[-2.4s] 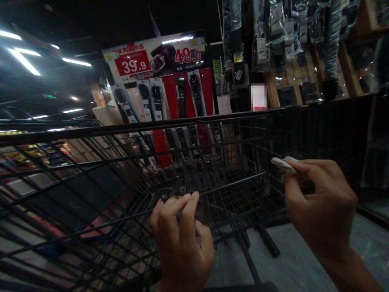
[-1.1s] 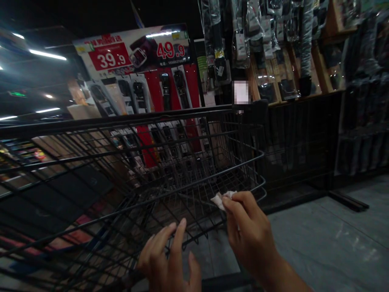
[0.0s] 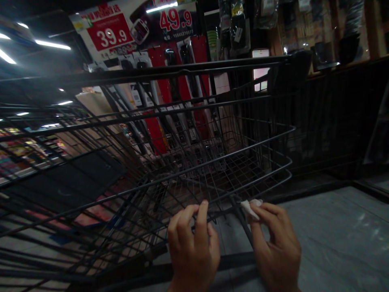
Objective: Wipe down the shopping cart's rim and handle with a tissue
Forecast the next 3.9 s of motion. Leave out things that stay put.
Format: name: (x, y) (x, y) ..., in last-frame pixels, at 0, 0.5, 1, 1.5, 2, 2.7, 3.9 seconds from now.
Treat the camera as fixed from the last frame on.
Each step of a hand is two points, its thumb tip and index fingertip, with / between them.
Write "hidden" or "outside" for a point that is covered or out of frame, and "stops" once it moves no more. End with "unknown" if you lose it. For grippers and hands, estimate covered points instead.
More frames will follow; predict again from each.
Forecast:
crumpled white tissue: (251, 208) (236, 217) (243, 229) (230, 217) (216, 236) (214, 234) (236, 240)
black wire shopping cart: (155, 166) (167, 157) (167, 156) (170, 157) (173, 157) (173, 157) (180, 156)
left hand: (201, 220)/(205, 205) (196, 219)/(204, 206) (196, 221)/(203, 208) (198, 223)/(203, 213) (198, 225)/(203, 214) (190, 247)/(190, 239) (186, 252)/(190, 241)
right hand: (254, 216)/(249, 208) (239, 228)/(234, 218) (245, 241)/(241, 231) (236, 245)/(232, 216) (220, 242)/(214, 236) (220, 245)/(212, 240) (235, 250)/(235, 241)

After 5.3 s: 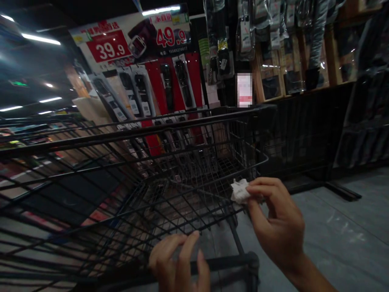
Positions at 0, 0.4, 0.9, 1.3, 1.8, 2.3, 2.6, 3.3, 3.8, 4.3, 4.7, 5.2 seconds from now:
crumpled white tissue: (240, 191) (234, 193) (264, 179) (257, 185) (221, 204) (261, 187) (266, 176) (268, 185) (224, 216) (260, 195) (272, 189) (245, 212)
black wire shopping cart: (143, 195) (141, 196) (145, 190) (153, 188) (153, 189) (160, 184) (159, 183) (152, 193) (152, 192) (159, 188) (163, 183) (168, 179)
left hand: (198, 244)/(201, 233) (215, 232)/(221, 208) (216, 229)/(224, 204) (217, 230)/(222, 208) (217, 231)/(220, 215) (213, 229)/(220, 211) (212, 228)/(219, 209) (213, 235)/(219, 216) (215, 238)/(219, 221) (213, 235)/(219, 218) stops
right hand: (252, 196)/(246, 195) (239, 202)/(231, 198) (262, 184)/(264, 180) (260, 192)/(259, 190) (230, 215)/(222, 212) (267, 190)/(263, 191) (270, 179)/(267, 178) (272, 189)/(270, 192) (232, 229)/(222, 233) (267, 198)/(263, 201) (275, 191)/(273, 194) (248, 224)/(238, 225)

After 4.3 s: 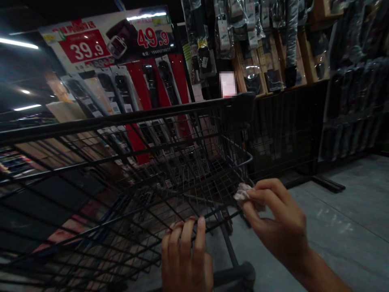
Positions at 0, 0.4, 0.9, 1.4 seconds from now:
crumpled white tissue: (243, 193) (256, 186) (230, 213) (242, 223)
black wire shopping cart: (134, 195) (138, 189) (144, 184) (134, 193)
right hand: (251, 196)/(246, 200) (259, 188)/(257, 191) (233, 226)/(223, 229) (251, 234)/(241, 232)

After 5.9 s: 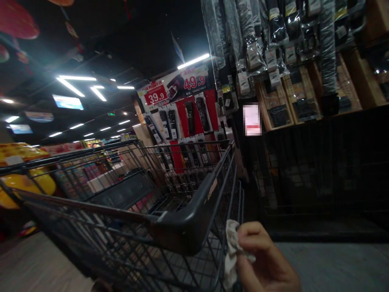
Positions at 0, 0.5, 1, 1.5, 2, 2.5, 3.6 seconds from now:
crumpled white tissue: (232, 251) (230, 207) (226, 216) (224, 197) (221, 196) (229, 184) (231, 218)
black wire shopping cart: hidden hidden hidden (127, 208) (131, 208) (140, 208) (147, 213)
right hand: (236, 252)/(236, 248) (227, 206)/(225, 201) (224, 216)/(222, 212) (227, 197)/(223, 192) (223, 201)/(217, 197) (228, 190)/(224, 182) (235, 225)/(230, 227)

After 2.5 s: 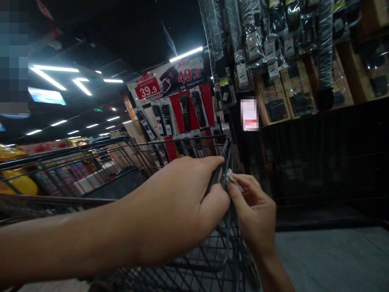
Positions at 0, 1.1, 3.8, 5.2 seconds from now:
crumpled white tissue: (232, 179) (235, 214) (239, 201) hidden
black wire shopping cart: (137, 211) (146, 217) (180, 214) (83, 219)
left hand: (224, 183)/(231, 173) (222, 185)/(232, 183) (206, 187)/(215, 164) (223, 182)/(231, 162)
right hand: (231, 186)/(226, 178) (239, 221)/(234, 224) (240, 203)/(238, 201) (251, 254)/(249, 241)

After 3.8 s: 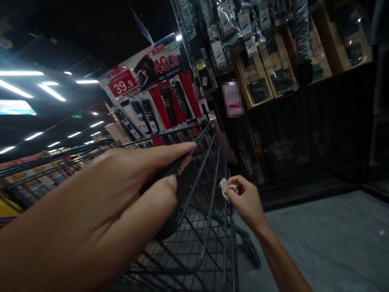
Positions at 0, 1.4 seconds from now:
black wire shopping cart: (134, 215) (10, 242)
left hand: (168, 178)/(182, 150) (183, 169)/(203, 147)
right hand: (228, 190)/(226, 188) (246, 237)/(242, 225)

